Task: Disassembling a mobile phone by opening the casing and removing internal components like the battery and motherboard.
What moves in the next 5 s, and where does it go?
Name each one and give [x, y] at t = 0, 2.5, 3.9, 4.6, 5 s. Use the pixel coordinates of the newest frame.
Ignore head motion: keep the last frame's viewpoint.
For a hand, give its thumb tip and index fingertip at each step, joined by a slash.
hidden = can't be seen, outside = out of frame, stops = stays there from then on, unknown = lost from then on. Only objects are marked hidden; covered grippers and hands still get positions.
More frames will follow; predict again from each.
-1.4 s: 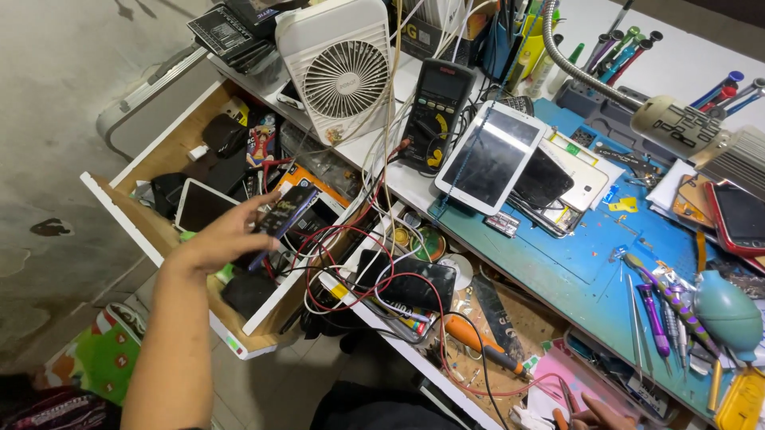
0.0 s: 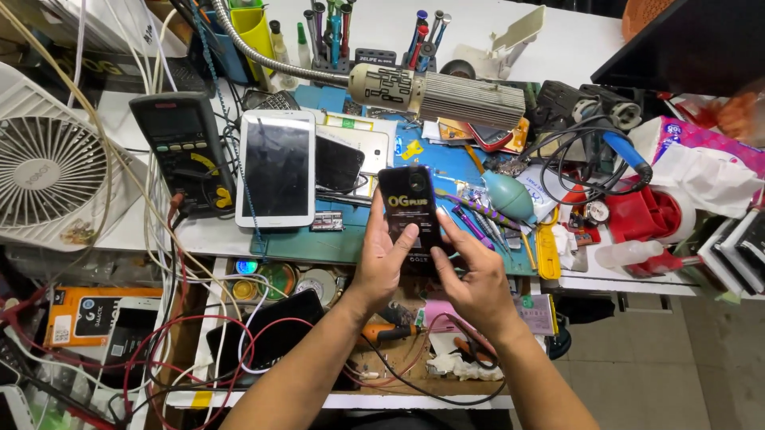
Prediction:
blue smartphone with OG Plus screen: [410, 217] [141, 293] [205, 259] [306, 234] [333, 231]
white charging cable: hidden hidden hidden [362, 277] [384, 281]
left hand: [414, 232]/[385, 186] [83, 288]/[140, 287] [242, 264]/[166, 227] [335, 234]/[259, 209] [363, 230]/[297, 206]
right hand: [437, 256]/[437, 217] [568, 371]/[578, 348] [376, 336]/[355, 309] [383, 287]/[376, 270] [384, 281]/[377, 272]

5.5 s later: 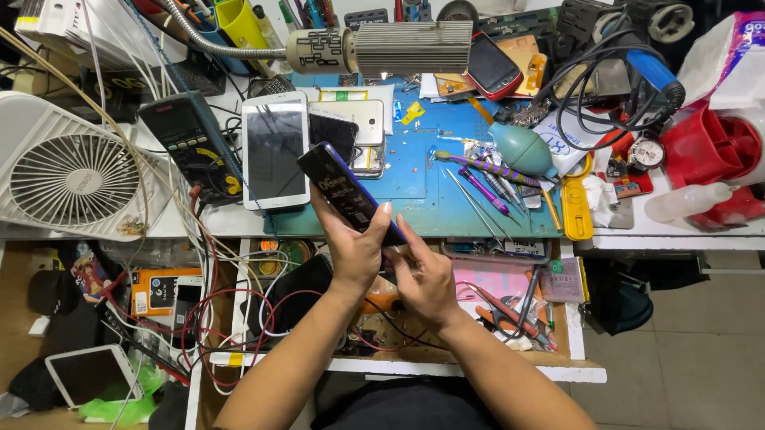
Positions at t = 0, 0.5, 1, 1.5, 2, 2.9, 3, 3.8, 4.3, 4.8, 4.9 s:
blue smartphone with OG Plus screen: [348, 195] [394, 176] [390, 174] [393, 175] [395, 178] [407, 180] [406, 180] [400, 184] [395, 182] [404, 187] [406, 185]
left hand: [389, 207]/[315, 170] [376, 184]/[365, 153] [362, 178]/[373, 157] [367, 181]/[375, 160] [367, 190]/[378, 163] [406, 218]/[397, 168] [405, 216]/[395, 166] [406, 236]/[378, 161] [401, 237]/[371, 158] [403, 245]/[371, 161] [405, 245]/[373, 161]
right hand: [391, 255]/[400, 221] [424, 219]/[421, 200] [423, 222]/[422, 200] [431, 219]/[425, 203] [420, 220]/[426, 191] [403, 237]/[426, 190] [402, 235]/[426, 187] [405, 247]/[445, 190] [402, 248]/[445, 192] [407, 254]/[449, 199] [411, 253]/[450, 198]

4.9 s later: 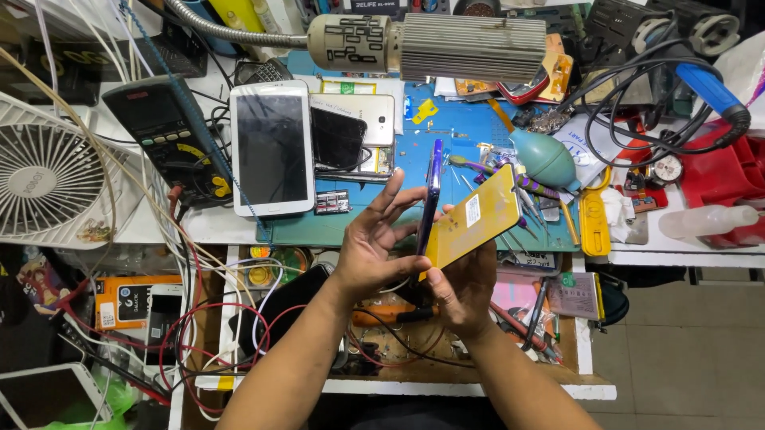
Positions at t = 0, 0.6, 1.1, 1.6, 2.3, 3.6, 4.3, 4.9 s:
blue smartphone with OG Plus screen: [432, 201] [432, 194] [417, 194] [424, 203] [425, 200] [419, 173] stops
left hand: [430, 269]/[397, 173] [431, 254]/[412, 175] [402, 204]/[412, 175] [415, 211]/[421, 186] [409, 210]/[416, 178] [417, 229]/[402, 168] [417, 240]/[404, 168] [414, 244]/[404, 167]
right hand: [432, 275]/[479, 217] [413, 266]/[434, 215] [436, 237]/[462, 196] [442, 237]/[457, 197] [443, 234]/[460, 195] [430, 236]/[449, 201] stops

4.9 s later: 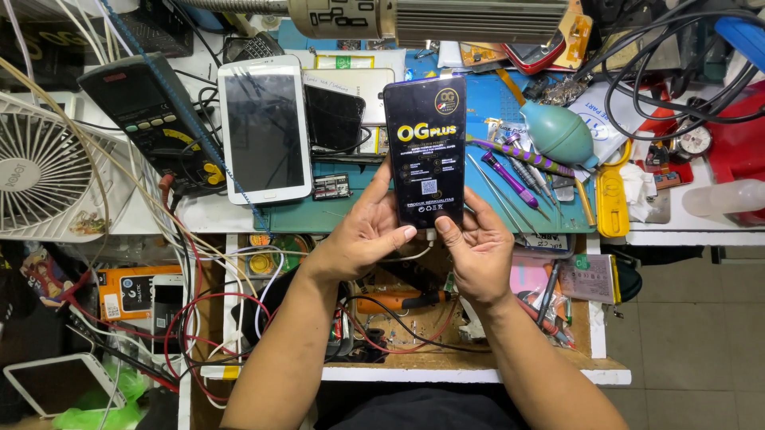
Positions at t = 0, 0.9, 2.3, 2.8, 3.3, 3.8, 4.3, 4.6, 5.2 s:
blue smartphone with OG Plus screen: [427, 152] [385, 185] [414, 202] [417, 208] [405, 197] stops
left hand: [417, 230]/[404, 148] [392, 179]/[385, 167] [424, 196]/[418, 175] [430, 202]/[424, 181] [418, 188]/[413, 171] [422, 189]/[417, 169] [423, 192]/[417, 170] [423, 190]/[418, 169] [400, 186]/[421, 163]
right hand: [437, 220]/[455, 182] [414, 234]/[422, 201] [427, 247]/[446, 180] [425, 252]/[455, 175] [423, 241]/[439, 190] [423, 242]/[439, 191] [424, 244]/[437, 194] [424, 244]/[439, 190] [424, 238]/[440, 185]

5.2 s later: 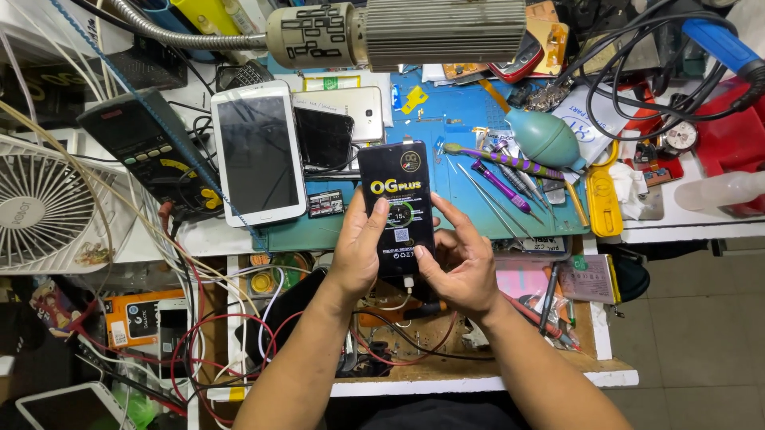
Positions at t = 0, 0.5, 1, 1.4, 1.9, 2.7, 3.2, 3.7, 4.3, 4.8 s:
blue smartphone with OG Plus screen: [398, 208] [403, 204] [399, 204] [399, 205] [401, 209] [397, 207] [398, 206] [396, 205] [385, 196] [388, 198]
left hand: [388, 201]/[408, 177] [381, 203]/[397, 171] [376, 205]/[399, 175] [372, 203]/[400, 177] [372, 203]/[406, 179] [370, 200]/[414, 181] [374, 198]/[413, 180] [366, 200]/[409, 179] [388, 195]/[390, 178] [391, 196]/[391, 179]

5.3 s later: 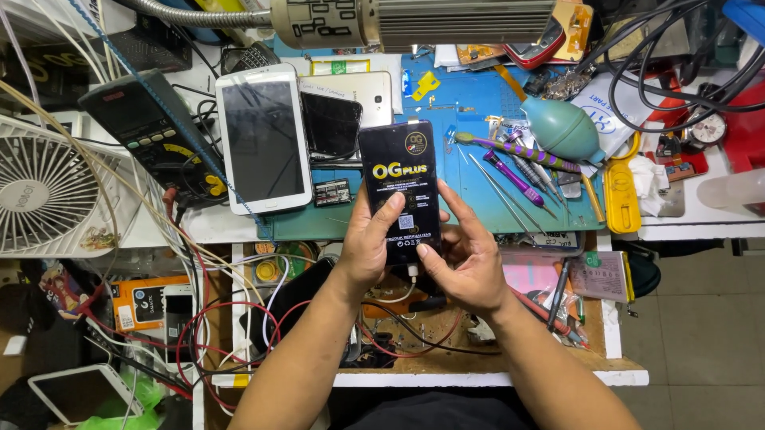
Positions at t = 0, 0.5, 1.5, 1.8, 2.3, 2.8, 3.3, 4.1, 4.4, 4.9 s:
blue smartphone with OG Plus screen: [402, 192] [405, 197] [396, 197] [400, 199] [397, 197] [394, 199] [352, 209] [392, 222] [383, 217] [392, 215]
left hand: [407, 195]/[408, 173] [414, 201]/[416, 176] [370, 200]/[385, 170] [375, 198]/[396, 172] [373, 193]/[407, 174] [430, 226]/[375, 155] [403, 224]/[322, 173] [337, 187]/[431, 207] [373, 207]/[403, 167] [398, 216]/[396, 154]
right hand: [423, 252]/[442, 186] [426, 251]/[444, 188] [411, 261]/[435, 181] [414, 264]/[439, 187] [416, 264]/[443, 187] [413, 260]/[430, 205] [386, 277]/[415, 295] [422, 273]/[419, 256] [395, 265]/[390, 239] [395, 253]/[396, 219]

